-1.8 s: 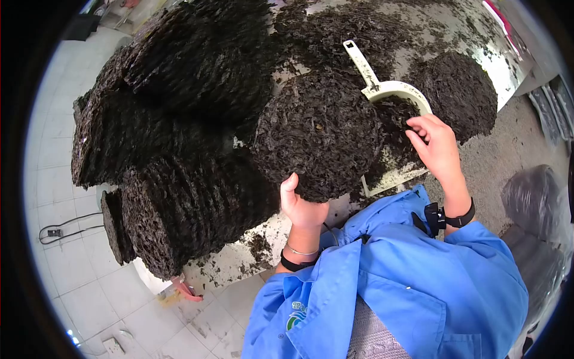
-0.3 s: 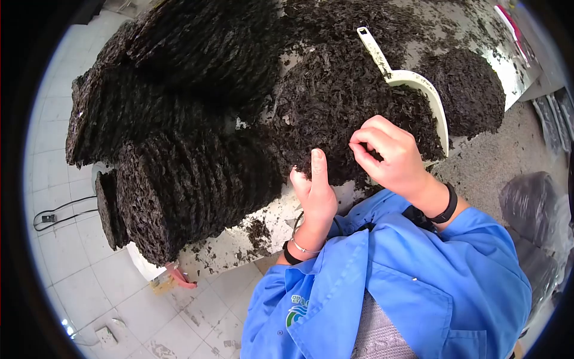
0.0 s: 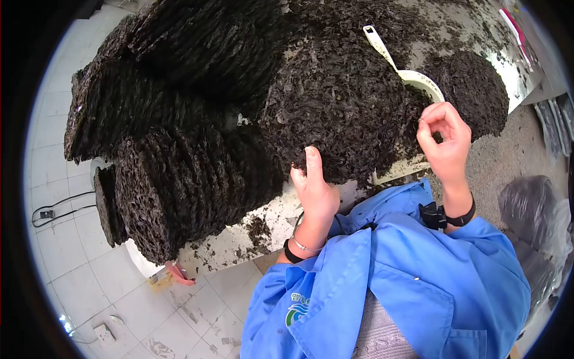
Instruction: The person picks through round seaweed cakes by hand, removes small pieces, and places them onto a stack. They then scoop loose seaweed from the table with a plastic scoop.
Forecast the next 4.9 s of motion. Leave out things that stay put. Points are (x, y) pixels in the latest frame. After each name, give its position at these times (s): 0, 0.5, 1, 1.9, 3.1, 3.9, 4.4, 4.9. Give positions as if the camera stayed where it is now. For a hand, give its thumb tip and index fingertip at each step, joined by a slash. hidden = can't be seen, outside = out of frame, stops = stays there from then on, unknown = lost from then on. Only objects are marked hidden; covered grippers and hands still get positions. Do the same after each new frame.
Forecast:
stack of round seaweed cakes: (334, 109) (335, 103) (360, 113) (362, 119) hidden hidden hidden hidden
round dark seaweed cake: (468, 92) (468, 92) (468, 92) (472, 78) (341, 116) (339, 116) (335, 115) (329, 116)
left hand: (308, 150)/(310, 149) (311, 148)/(317, 134) (323, 142)/(333, 134) (332, 144)/(334, 130) (324, 159)/(331, 138) stops
right hand: (420, 125)/(423, 123) (415, 115)/(423, 94) (493, 103)/(509, 106) (514, 103)/(513, 89) (417, 115)/(424, 98) (415, 107)/(419, 109) (435, 117)/(432, 108) (394, 136)/(398, 122)

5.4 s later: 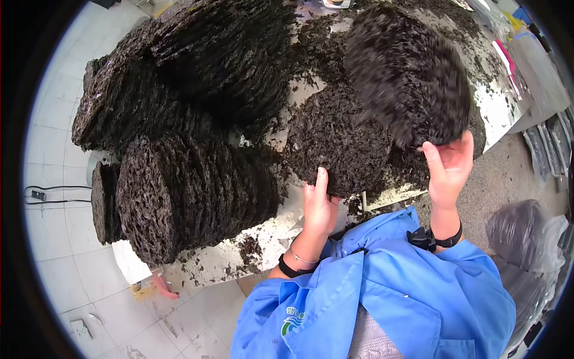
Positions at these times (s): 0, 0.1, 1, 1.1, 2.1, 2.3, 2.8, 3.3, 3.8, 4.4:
stack of round seaweed cakes: (337, 142) (331, 146) hidden hidden hidden hidden hidden (363, 178) hidden hidden
round dark seaweed cake: (408, 76) (378, 97) (365, 154) (363, 154) (365, 156) (362, 155) (369, 156) hidden hidden hidden
round dark seaweed cake: (455, 125) (455, 125) (455, 125) (455, 125) (455, 125) (455, 125) (461, 127) (397, 140) (375, 154) (374, 156)
left hand: (321, 169)/(330, 162) (322, 170)/(331, 160) (322, 175)/(327, 160) (328, 172)/(329, 159) (327, 169)/(337, 160) (326, 168)/(335, 157) (332, 167)/(341, 158) (346, 161)/(355, 151) (328, 175)/(345, 161) (325, 180)/(344, 164)
right hand: (422, 146)/(439, 138) (411, 162)/(415, 161) (418, 138)/(418, 117) (455, 126)/(458, 112) (468, 127)/(474, 122) (474, 124)/(482, 119) (485, 122)/(485, 114) (415, 184)/(415, 173) (465, 136)/(481, 132) (483, 133)/(500, 128)

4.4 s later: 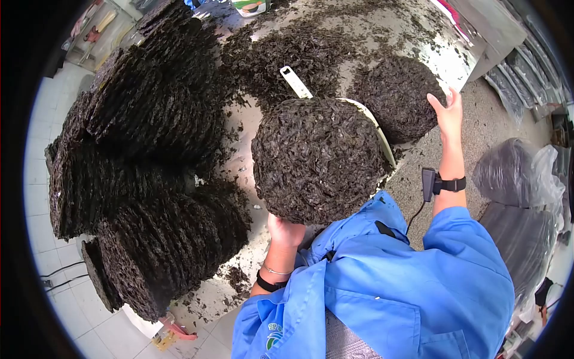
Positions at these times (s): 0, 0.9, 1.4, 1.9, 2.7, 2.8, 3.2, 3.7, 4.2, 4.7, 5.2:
round dark seaweed cake: (318, 161) (316, 173) (310, 175) (307, 177) (297, 172) (296, 172) (296, 172) hidden hidden hidden hidden
round dark seaweed cake: (399, 98) (399, 98) (399, 98) (399, 98) (399, 98) (401, 100) (419, 84) (296, 164) (297, 167) (293, 167) (288, 170)
left hand: (272, 202)/(286, 180) (276, 211)/(276, 183) (269, 217)/(268, 184) (266, 220)/(267, 187) (261, 205)/(270, 178) (262, 204)/(269, 178) (264, 203)/(272, 177) (259, 201)/(270, 180) (262, 213)/(272, 187) (251, 213)/(260, 191) (256, 222)/(266, 191)
right hand: (435, 96)/(453, 85) (363, 119)/(358, 123) (357, 145)/(358, 139) (356, 145)/(361, 140) (420, 109)/(436, 101) (419, 109)/(439, 103) (443, 101)/(449, 90) (358, 143)/(364, 121) (329, 144)/(331, 139) (357, 145)/(360, 144) (320, 153)/(324, 146)

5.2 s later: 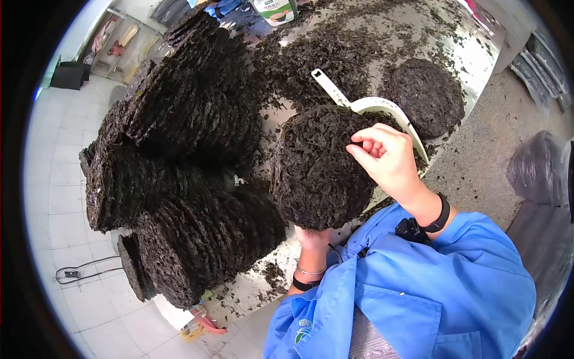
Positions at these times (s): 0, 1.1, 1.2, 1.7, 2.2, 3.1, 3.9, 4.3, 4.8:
round dark seaweed cake: (324, 167) (320, 165) (322, 164) (323, 161) (322, 162) (317, 161) (276, 152) (279, 158) hidden
round dark seaweed cake: (424, 97) (424, 97) (424, 97) (424, 97) (424, 97) (424, 97) (369, 72) (339, 96) (275, 166)
left hand: (293, 216)/(303, 187) (291, 205)/(301, 182) (293, 202)/(303, 179) (289, 201)/(301, 180) (289, 205)/(301, 180) (283, 206)/(286, 183) (278, 194)/(259, 184) (273, 193)/(261, 174) (257, 219)/(260, 192)
right hand: (352, 148)/(356, 142) (334, 173)/(327, 160) (328, 175)/(326, 166) (375, 142)/(379, 120) (361, 159)/(362, 152) (361, 145)/(364, 120) (406, 106)/(410, 91) (384, 129)/(386, 101) (306, 182)/(306, 176)

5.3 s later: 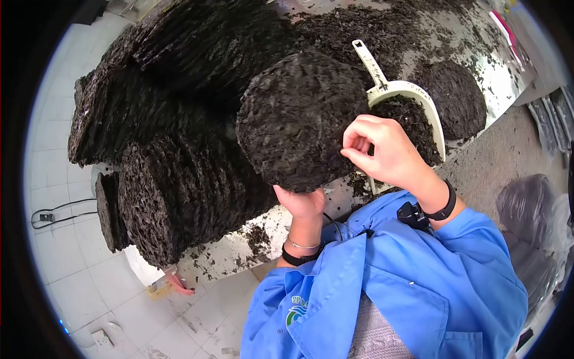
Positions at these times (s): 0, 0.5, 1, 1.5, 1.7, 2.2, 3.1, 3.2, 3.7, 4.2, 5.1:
round dark seaweed cake: (303, 120) (306, 120) (403, 55) (328, 128) (349, 135) (354, 122) (372, 127) (366, 164) hidden hidden hidden
round dark seaweed cake: (451, 100) (451, 100) (451, 100) (451, 100) (451, 100) (451, 100) (456, 80) (406, 101) (351, 120) (327, 115) (339, 118)
left hand: (269, 173)/(281, 144) (271, 167)/(284, 139) (291, 158)/(298, 140) (287, 166)/(303, 142) (289, 170)/(313, 144) (316, 152)/(328, 135) (335, 147)/(341, 137) (343, 149)/(346, 138) (327, 161)/(322, 141) (307, 159)/(303, 140) (310, 170)/(307, 143)
right hand: (349, 154)/(351, 146) (414, 127)/(414, 121) (439, 112)/(456, 95) (413, 130)/(423, 108) (399, 135)/(406, 91) (474, 103)/(487, 92) (497, 99)/(506, 84) (451, 101)/(467, 66) (356, 157)/(359, 143) (375, 161)/(384, 159) (342, 160)/(341, 146)

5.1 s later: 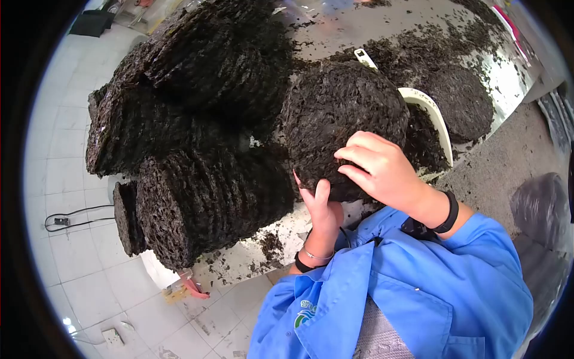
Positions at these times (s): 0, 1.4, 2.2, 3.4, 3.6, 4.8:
round dark seaweed cake: (345, 128) (327, 126) (435, 71) (342, 142) (343, 142) hidden
round dark seaweed cake: (457, 102) (457, 102) hidden (461, 100) (479, 88) (373, 146)
left hand: (316, 181)/(314, 155) (299, 166)/(293, 154) (308, 161)/(307, 151) (301, 177)/(316, 156) (305, 174)/(319, 154) (287, 179)/(317, 147)
right hand: (346, 171)/(344, 157) (379, 173)/(393, 175) (477, 101)/(488, 94) (478, 111)/(489, 104) (505, 104)/(513, 96) (417, 145)/(423, 113)

